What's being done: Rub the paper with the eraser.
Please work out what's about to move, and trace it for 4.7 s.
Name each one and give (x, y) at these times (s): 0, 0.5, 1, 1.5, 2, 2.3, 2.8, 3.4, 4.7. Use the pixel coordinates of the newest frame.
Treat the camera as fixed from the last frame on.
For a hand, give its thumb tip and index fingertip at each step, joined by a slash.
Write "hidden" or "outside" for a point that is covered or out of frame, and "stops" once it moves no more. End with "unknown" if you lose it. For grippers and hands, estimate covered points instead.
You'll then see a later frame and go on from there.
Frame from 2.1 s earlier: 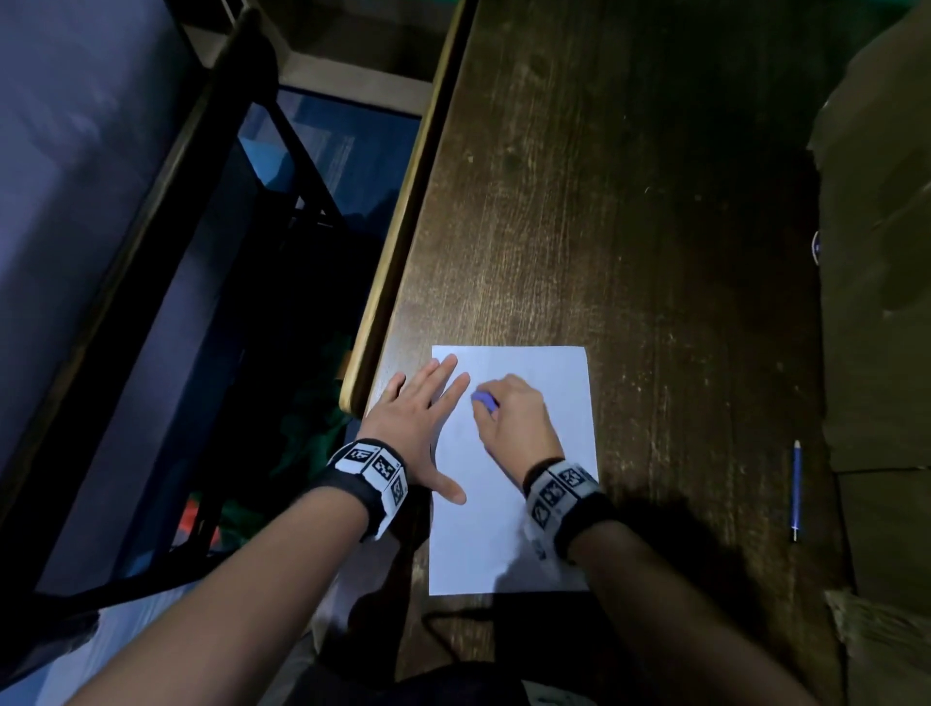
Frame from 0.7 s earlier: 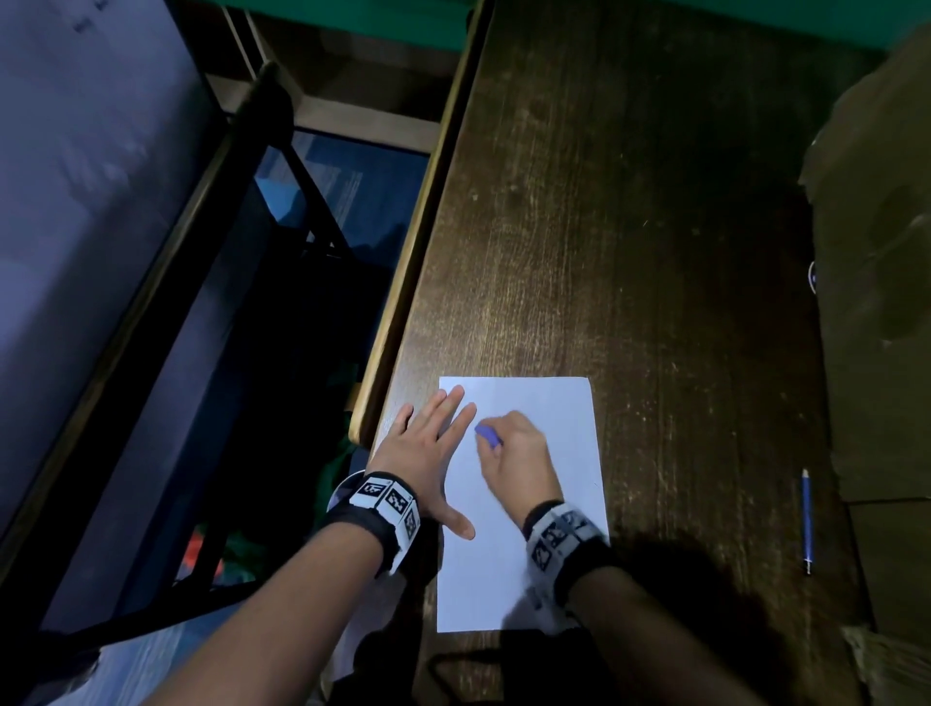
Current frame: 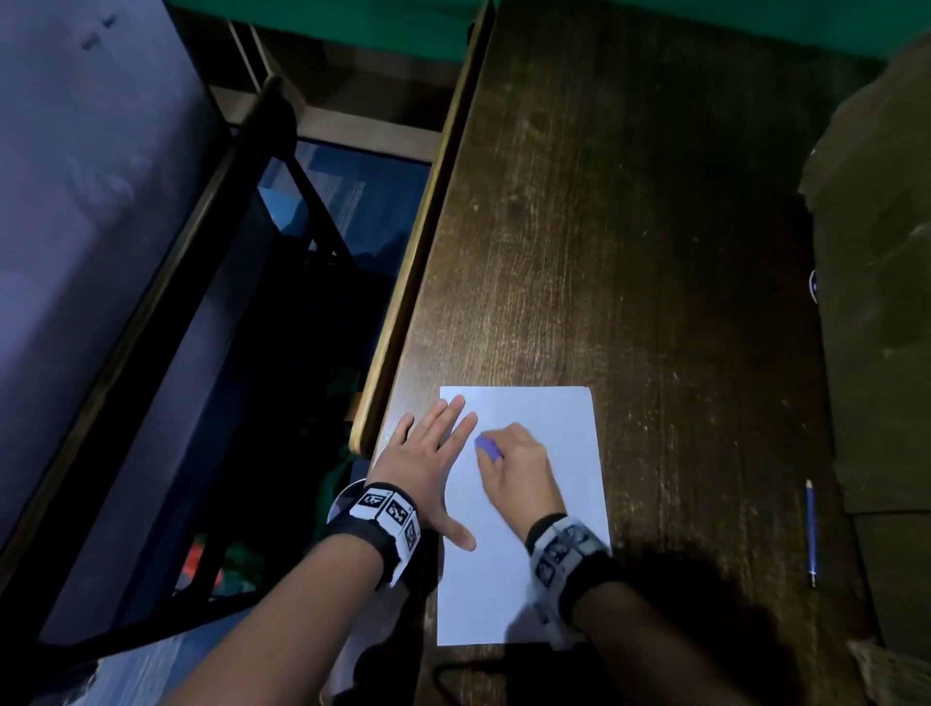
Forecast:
purple eraser: (489, 448) (460, 497) (496, 442) (469, 499) (491, 461) (470, 490) (500, 437) (485, 459) (471, 495)
right hand: (482, 447)/(478, 447) (457, 498)/(452, 505) (490, 439)/(485, 437) (465, 499)/(468, 513) (483, 460)/(477, 462) (465, 488)/(461, 497) (495, 436)/(489, 438) (479, 459)/(475, 465) (466, 493)/(462, 498)

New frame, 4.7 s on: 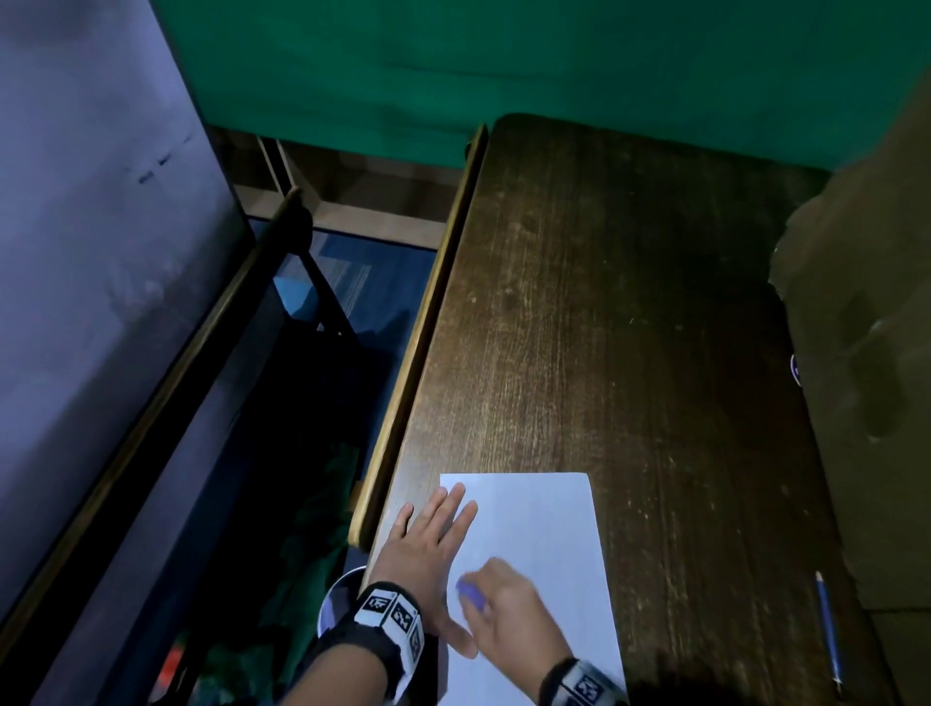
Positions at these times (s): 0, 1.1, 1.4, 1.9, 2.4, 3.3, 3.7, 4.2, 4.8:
purple eraser: (471, 594) (471, 611) (556, 585) (551, 578) (543, 549) (529, 580) (521, 573) (502, 616) (487, 664)
white sheet of paper: (525, 611) (525, 611) (555, 560) (516, 572) (514, 561) (498, 602) stops
left hand: (475, 649)/(468, 498) (477, 640)/(469, 496) (478, 644)/(460, 525) (460, 629)/(468, 570) (487, 636)/(470, 508) (473, 635)/(490, 528) (469, 673)/(489, 523) (470, 679)/(490, 521) (471, 683)/(487, 521)
right hand: (467, 592)/(462, 597) (465, 613)/(459, 614) (549, 589)/(545, 585) (548, 582)/(543, 585) (538, 546)/(534, 543) (525, 586)/(520, 585) (516, 575)/(512, 576) (496, 613)/(503, 629) (479, 668)/(480, 674)

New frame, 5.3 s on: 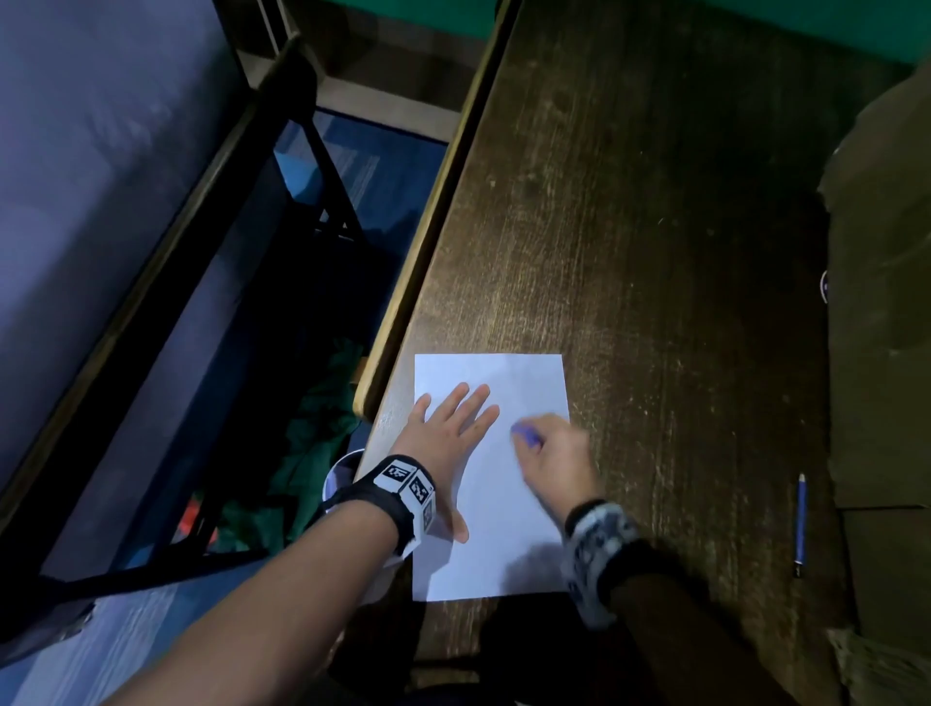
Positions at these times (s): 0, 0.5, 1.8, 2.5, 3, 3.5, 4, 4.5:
purple eraser: (527, 434) (520, 448) (544, 459) (531, 506) (526, 489) (514, 501) (518, 454) (530, 422)
white sheet of paper: (495, 472) (495, 472) (488, 504) (487, 511) (478, 486) (486, 480) stops
left hand: (462, 536)/(489, 403) (461, 539)/(490, 404) (442, 495)/(521, 462) (493, 548)/(480, 435) (501, 539)/(482, 416) (491, 538)/(496, 409) (474, 539)/(501, 407) (473, 541)/(501, 407)
right hand: (517, 435)/(515, 433) (516, 447)/(511, 445) (537, 464)/(535, 462) (526, 513)/(527, 511) (525, 494)/(518, 491) (508, 498)/(511, 509) (513, 454)/(512, 463) (525, 421)/(522, 423)

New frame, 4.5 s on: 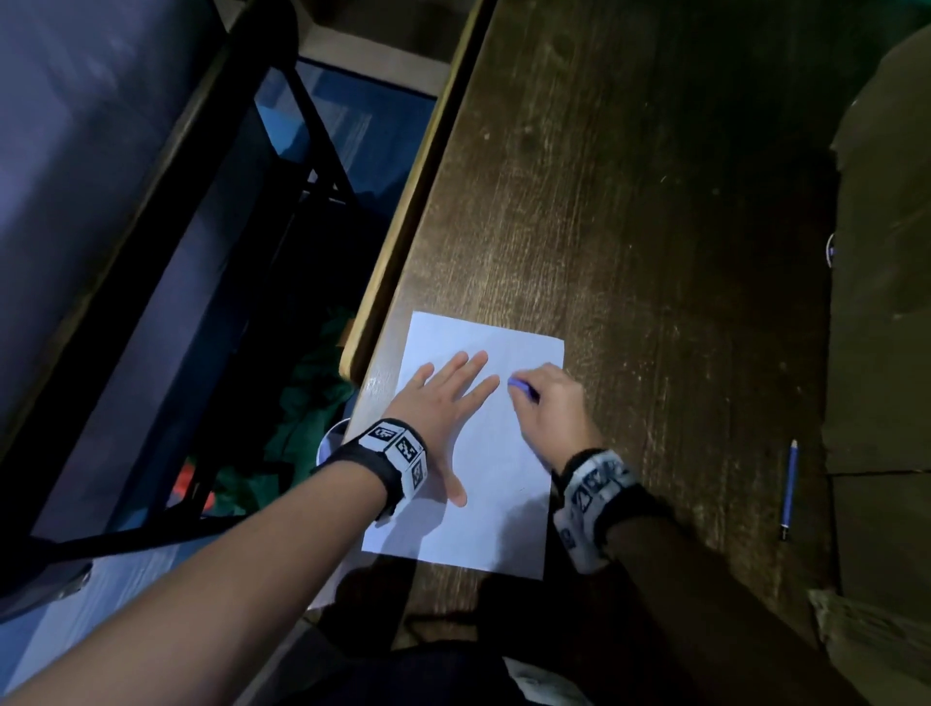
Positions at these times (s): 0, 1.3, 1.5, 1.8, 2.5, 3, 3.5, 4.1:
purple eraser: (521, 386) (521, 507) (534, 460) (544, 432) (503, 462) (502, 413) (485, 400) (472, 386)
white sheet of paper: (473, 441) (473, 441) (473, 441) (473, 441) (473, 441) (473, 441) (475, 487) (476, 485)
left hand: (461, 503)/(492, 371) (494, 534)/(517, 417) (494, 535)/(520, 418) (495, 534)/(521, 416) (434, 534)/(433, 389) (432, 535)/(435, 387) (473, 481)/(450, 371) (472, 485)/(447, 362)
right hand: (516, 385)/(512, 387) (514, 509)/(510, 513) (529, 460)/(524, 455) (537, 435)/(533, 429) (499, 464)/(496, 462) (495, 415)/(491, 415) (478, 402)/(473, 403) (471, 386)/(465, 397)

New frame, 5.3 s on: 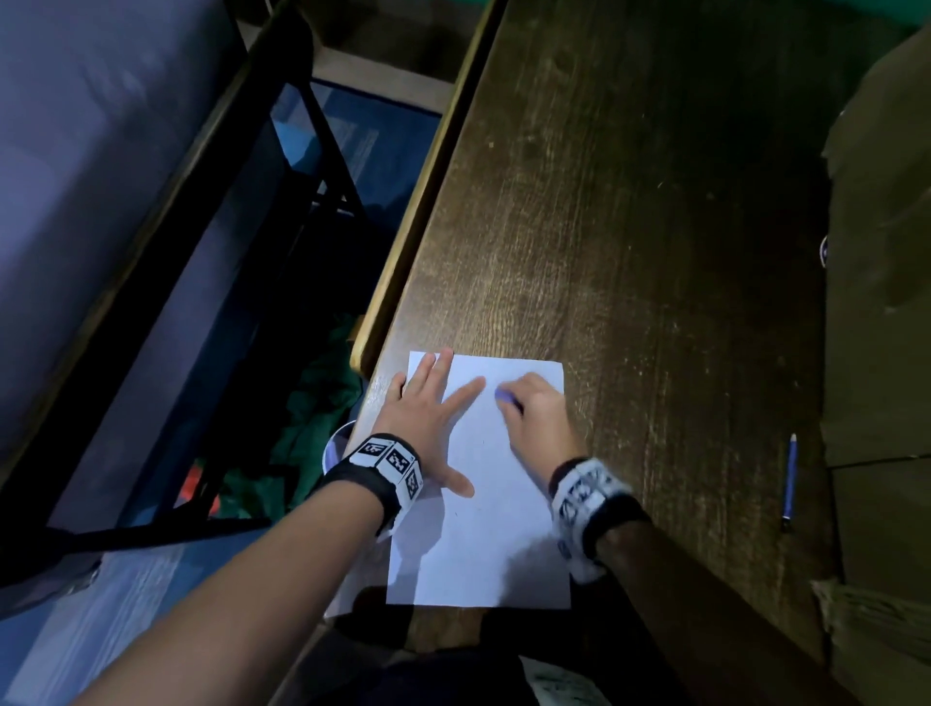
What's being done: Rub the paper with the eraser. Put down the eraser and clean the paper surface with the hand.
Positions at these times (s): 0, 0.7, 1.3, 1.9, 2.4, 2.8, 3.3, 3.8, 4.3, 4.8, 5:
purple eraser: (506, 396) (514, 474) (481, 428) (479, 411) (604, 445) (615, 439) stops
white sheet of paper: (482, 475) (482, 475) (482, 475) (482, 475) (482, 475) (481, 486) (474, 490) (475, 498) (482, 493) stops
left hand: (473, 492)/(474, 371) (474, 491)/(482, 374) (463, 495)/(448, 374) (458, 508)/(448, 377) (428, 486)/(438, 407) (439, 543)/(435, 430) (433, 545)/(409, 455) (525, 614)/(551, 562) (479, 505)/(470, 453) (469, 484)/(461, 434) (578, 597)/(604, 543)
right hand: (505, 400)/(499, 400) (515, 476)/(511, 486) (478, 428)/(479, 441) (478, 418)/(472, 422) (592, 451)/(608, 439) (557, 526)/(571, 525) (552, 564)/(562, 560) (593, 470)/(587, 444) (596, 539)/(590, 493) (624, 525)/(605, 479) (625, 530)/(607, 474)

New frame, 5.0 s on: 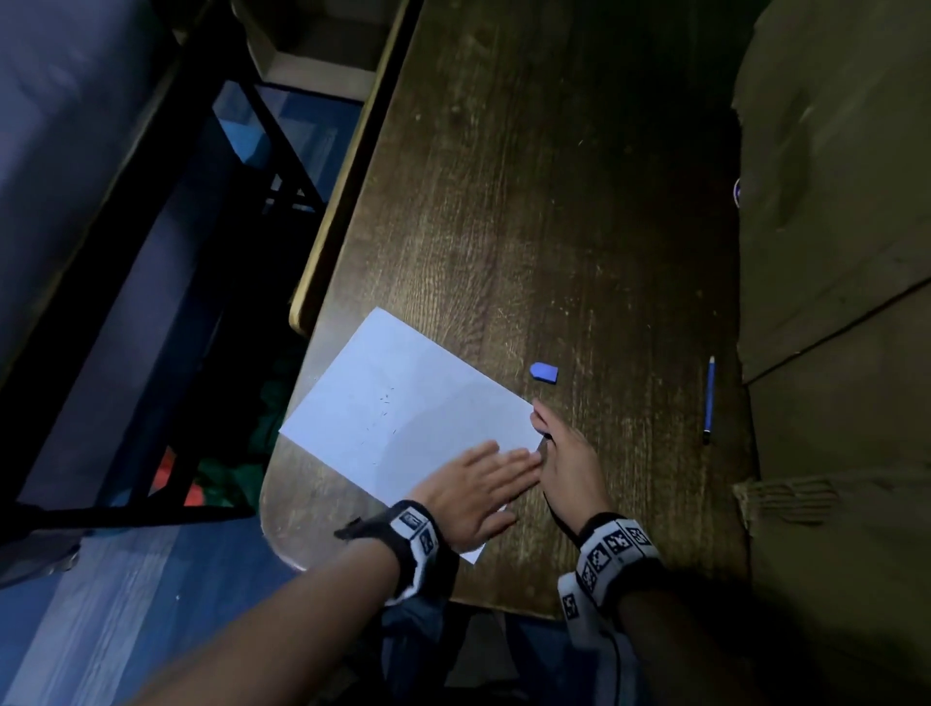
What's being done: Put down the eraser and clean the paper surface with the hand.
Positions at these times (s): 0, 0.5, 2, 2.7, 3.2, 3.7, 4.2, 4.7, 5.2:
white sheet of paper: (419, 428) (419, 428) (375, 432) (374, 440) stops
left hand: (513, 513)/(536, 465) (511, 466)/(525, 420) (442, 486)/(461, 436) (385, 380)/(376, 338) (392, 399)/(387, 355) (342, 444)/(374, 405) (360, 468)/(393, 429) (445, 474)/(467, 424) (409, 400)/(403, 359)
right hand: (554, 451)/(534, 401) (553, 447)/(534, 400) (479, 446)/(472, 393) (483, 452)/(481, 391) (482, 452)/(481, 392) (484, 453)/(482, 393) (484, 454)/(481, 394) (482, 454)/(488, 378) (487, 459)/(480, 397)

